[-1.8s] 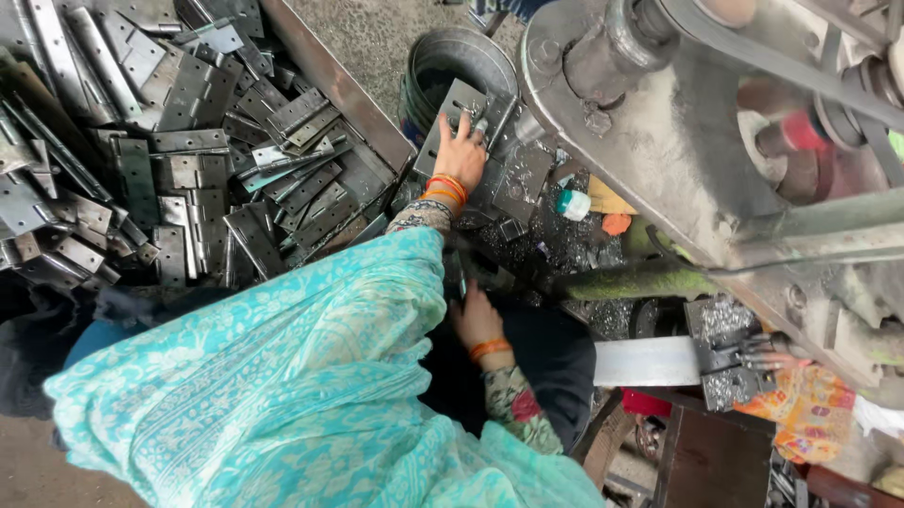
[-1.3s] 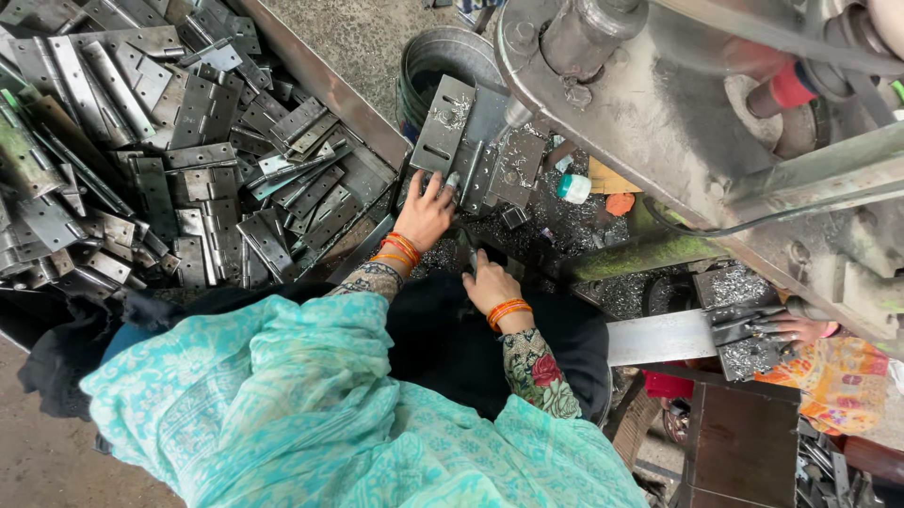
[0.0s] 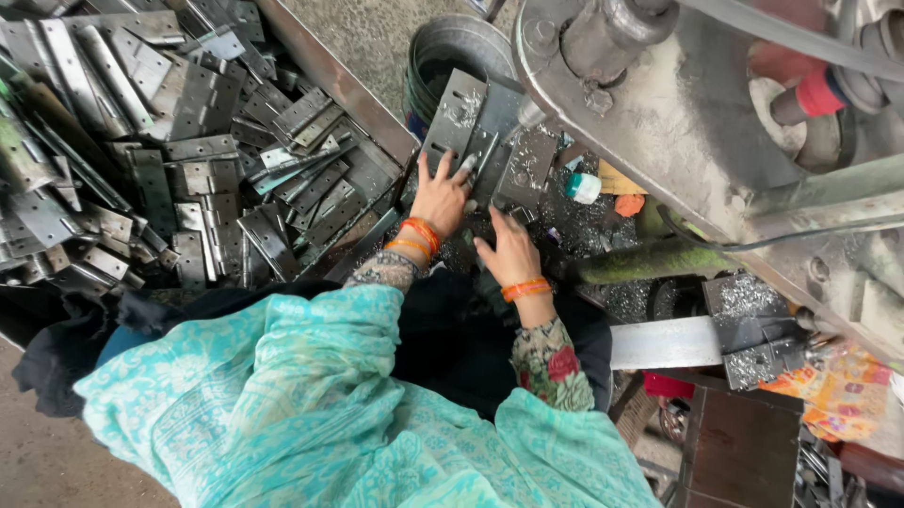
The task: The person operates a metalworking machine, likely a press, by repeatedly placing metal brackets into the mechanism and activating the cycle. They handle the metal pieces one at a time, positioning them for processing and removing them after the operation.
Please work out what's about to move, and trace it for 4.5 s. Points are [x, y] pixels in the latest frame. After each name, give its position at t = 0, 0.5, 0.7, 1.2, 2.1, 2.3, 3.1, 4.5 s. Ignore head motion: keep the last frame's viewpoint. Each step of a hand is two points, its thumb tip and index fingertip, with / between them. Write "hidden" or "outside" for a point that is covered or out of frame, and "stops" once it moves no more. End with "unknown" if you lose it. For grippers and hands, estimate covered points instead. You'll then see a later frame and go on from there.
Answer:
steel butt hinge: [486, 159] [490, 156] [489, 142] [492, 136] [497, 129] [499, 116] hidden hidden
dark bent machine lever handle: [480, 260] [477, 270] [473, 270] [479, 267] [474, 277] [484, 262] [473, 257] [478, 254]
left hand: [470, 206]/[466, 186] [467, 198]/[467, 187] [476, 175]/[477, 162] [477, 176]/[475, 169] [488, 176]/[487, 165] [487, 168]/[484, 158] [352, 209]/[343, 189] [326, 189]/[322, 163]
right hand: [477, 239]/[492, 205] [465, 297]/[489, 259] [462, 297]/[487, 256] [467, 292]/[489, 258] [464, 299]/[486, 269] [478, 286]/[495, 258] [474, 285]/[491, 254] [467, 289]/[487, 258]

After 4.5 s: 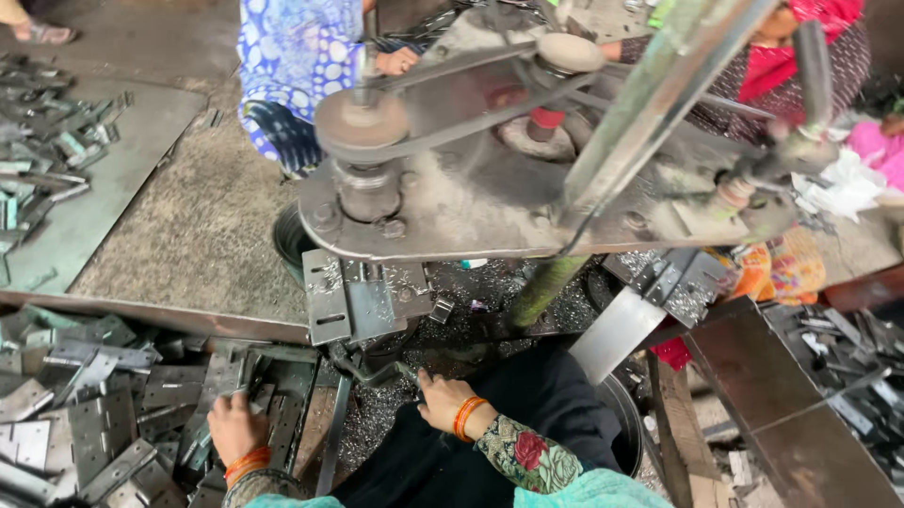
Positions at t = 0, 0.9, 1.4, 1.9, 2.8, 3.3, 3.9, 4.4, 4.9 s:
steel butt hinge: hidden [348, 321] [360, 303] [359, 300] [356, 277] [350, 270] [353, 261] [349, 296] [353, 296]
dark bent machine lever handle: [408, 374] [399, 375] [401, 376] [414, 400] [407, 376] [411, 394] [414, 398] [397, 377] [410, 377]
left hand: [257, 407]/[240, 389] [359, 340]/[361, 325] [378, 347]/[383, 328] [381, 339]/[371, 327] [368, 309]/[364, 299] [371, 308]/[369, 298] [365, 289]/[359, 283] [364, 335]/[358, 324] [355, 340]/[349, 328]
right hand: [422, 408]/[424, 368] [413, 405]/[417, 365] [418, 405]/[422, 366] [425, 431]/[427, 388] [424, 405]/[426, 362] [427, 422]/[429, 379] [429, 426]/[432, 387] [411, 400]/[414, 357] [438, 342]/[442, 323]

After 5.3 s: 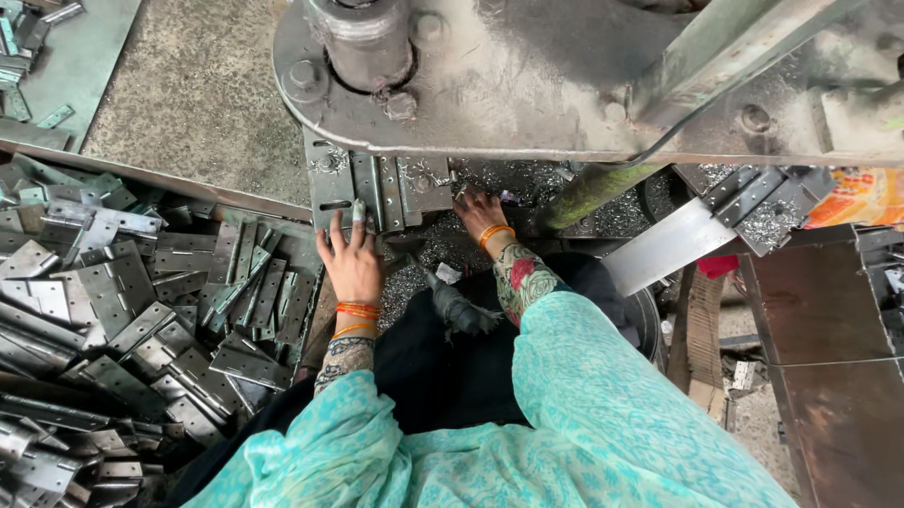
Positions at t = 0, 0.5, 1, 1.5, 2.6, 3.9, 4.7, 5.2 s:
steel butt hinge: [376, 192] [376, 192] [376, 192] [376, 192] [407, 209] [385, 189] stops
small shiny metal tin: [465, 195] [474, 191] [510, 175] [515, 181] stops
left hand: [373, 244]/[370, 231] [370, 246]/[368, 234] [374, 245]/[372, 234] [396, 236]/[390, 223] [381, 233]/[356, 208] [398, 228]/[393, 213] [400, 229]/[396, 222] [400, 230]/[399, 219]
right hand: [472, 215]/[453, 198] [484, 214]/[468, 204] [500, 215]/[505, 206] [497, 242]/[497, 225] [433, 240]/[416, 226] [449, 312]/[461, 278] [449, 312]/[457, 277] [451, 324]/[458, 289]

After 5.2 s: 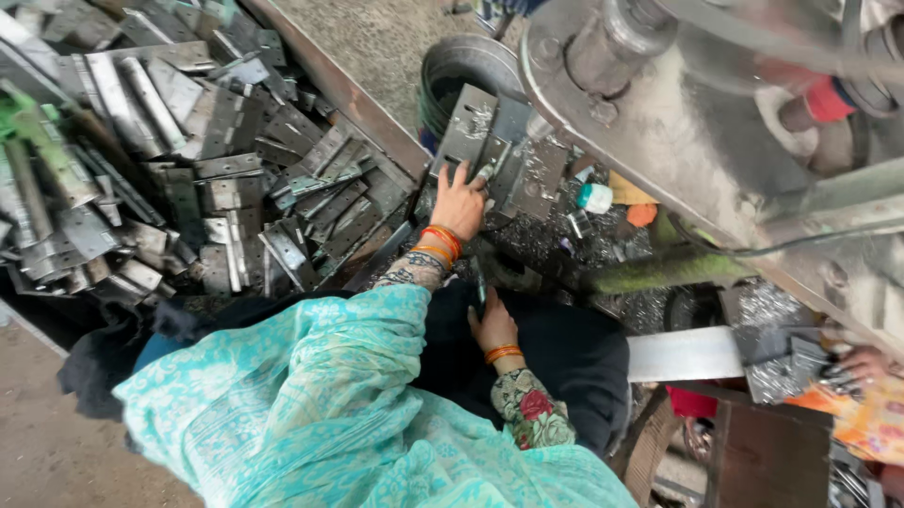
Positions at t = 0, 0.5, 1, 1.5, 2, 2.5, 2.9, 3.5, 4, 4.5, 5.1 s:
steel butt hinge: [494, 162] [500, 147] [501, 147] [507, 138] [509, 135] [516, 120] hidden hidden hidden hidden hidden
steel butt hinge: hidden hidden hidden hidden hidden hidden hidden [343, 161] [353, 169] [507, 185] [501, 163]
dark bent machine lever handle: [479, 286] [488, 277] [492, 267] [494, 261] [489, 279] [486, 285] [493, 256] [494, 260] stops
left hand: [479, 204]/[482, 194] [487, 181]/[485, 175] [485, 188]/[484, 178] [492, 184]/[492, 174] [496, 181]/[493, 168] [506, 169]/[497, 158] [410, 182]/[401, 170] [343, 198]/[345, 183] [350, 166]/[350, 157] [484, 224]/[490, 210] [487, 214]/[494, 203]
right hand: [469, 308]/[490, 283] [480, 297]/[502, 272] [484, 291]/[503, 272] [487, 288]/[503, 269] [481, 298]/[499, 272] [476, 309]/[495, 283] [493, 280]/[509, 258] [493, 288]/[511, 257] stops

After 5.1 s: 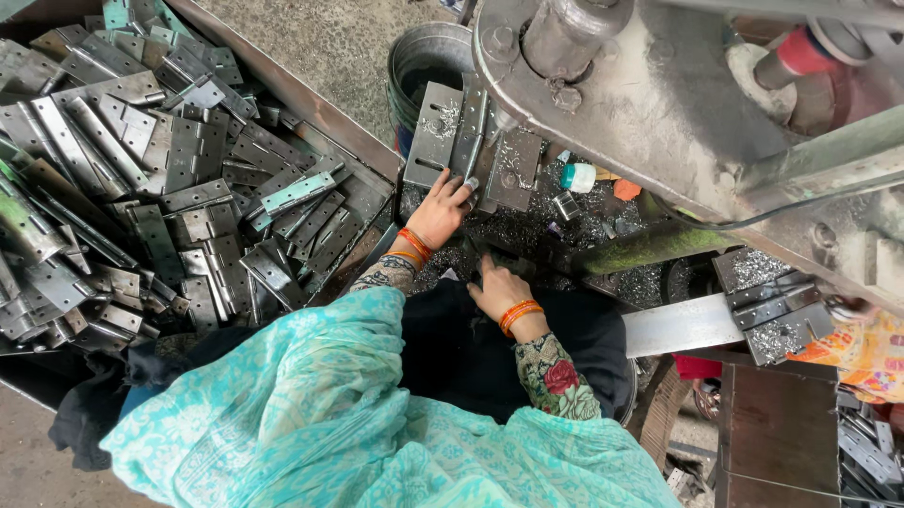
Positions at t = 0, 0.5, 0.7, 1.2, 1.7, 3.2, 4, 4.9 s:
steel butt hinge: [470, 159] [465, 157] [469, 154] [469, 148] [473, 146] [467, 146] [475, 191] [467, 163]
left hand: [461, 212]/[468, 201] [450, 205]/[450, 191] [453, 204]/[454, 191] [459, 189]/[456, 178] [464, 180]/[463, 168] [460, 195]/[457, 181] [445, 182]/[435, 180] [455, 206]/[455, 189]
right hand: [470, 287]/[488, 255] [464, 296]/[484, 260] [469, 293]/[488, 261] [472, 285]/[488, 255] [468, 296]/[486, 263] [467, 284]/[482, 258] [502, 209]/[510, 190] [469, 292]/[489, 253]

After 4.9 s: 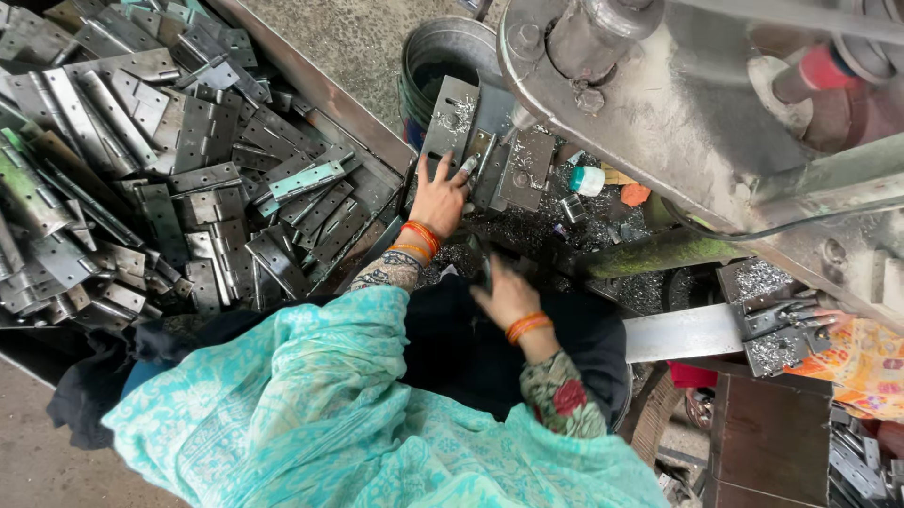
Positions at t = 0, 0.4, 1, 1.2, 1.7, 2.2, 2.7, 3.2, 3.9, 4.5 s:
steel butt hinge: [480, 161] [483, 151] [489, 127] [492, 119] [492, 117] [447, 121] hidden hidden hidden hidden
dark bent machine lever handle: [484, 265] [483, 268] [485, 259] [478, 272] [482, 267] [484, 261] [482, 245] stops
left hand: [465, 203]/[465, 186] [471, 188]/[463, 175] [477, 169]/[478, 156] [482, 164]/[485, 153] [476, 166]/[477, 151] [452, 162]/[446, 145] [318, 185]/[314, 172] [318, 184]/[309, 165] [313, 190]/[307, 171] [313, 195]/[311, 176]
right hand: [473, 291]/[495, 252] [473, 293]/[494, 255] [477, 281]/[495, 256] [468, 299]/[490, 264] [475, 293]/[493, 262] [476, 284]/[492, 250] [483, 272]/[496, 240] [484, 274]/[497, 241] stops

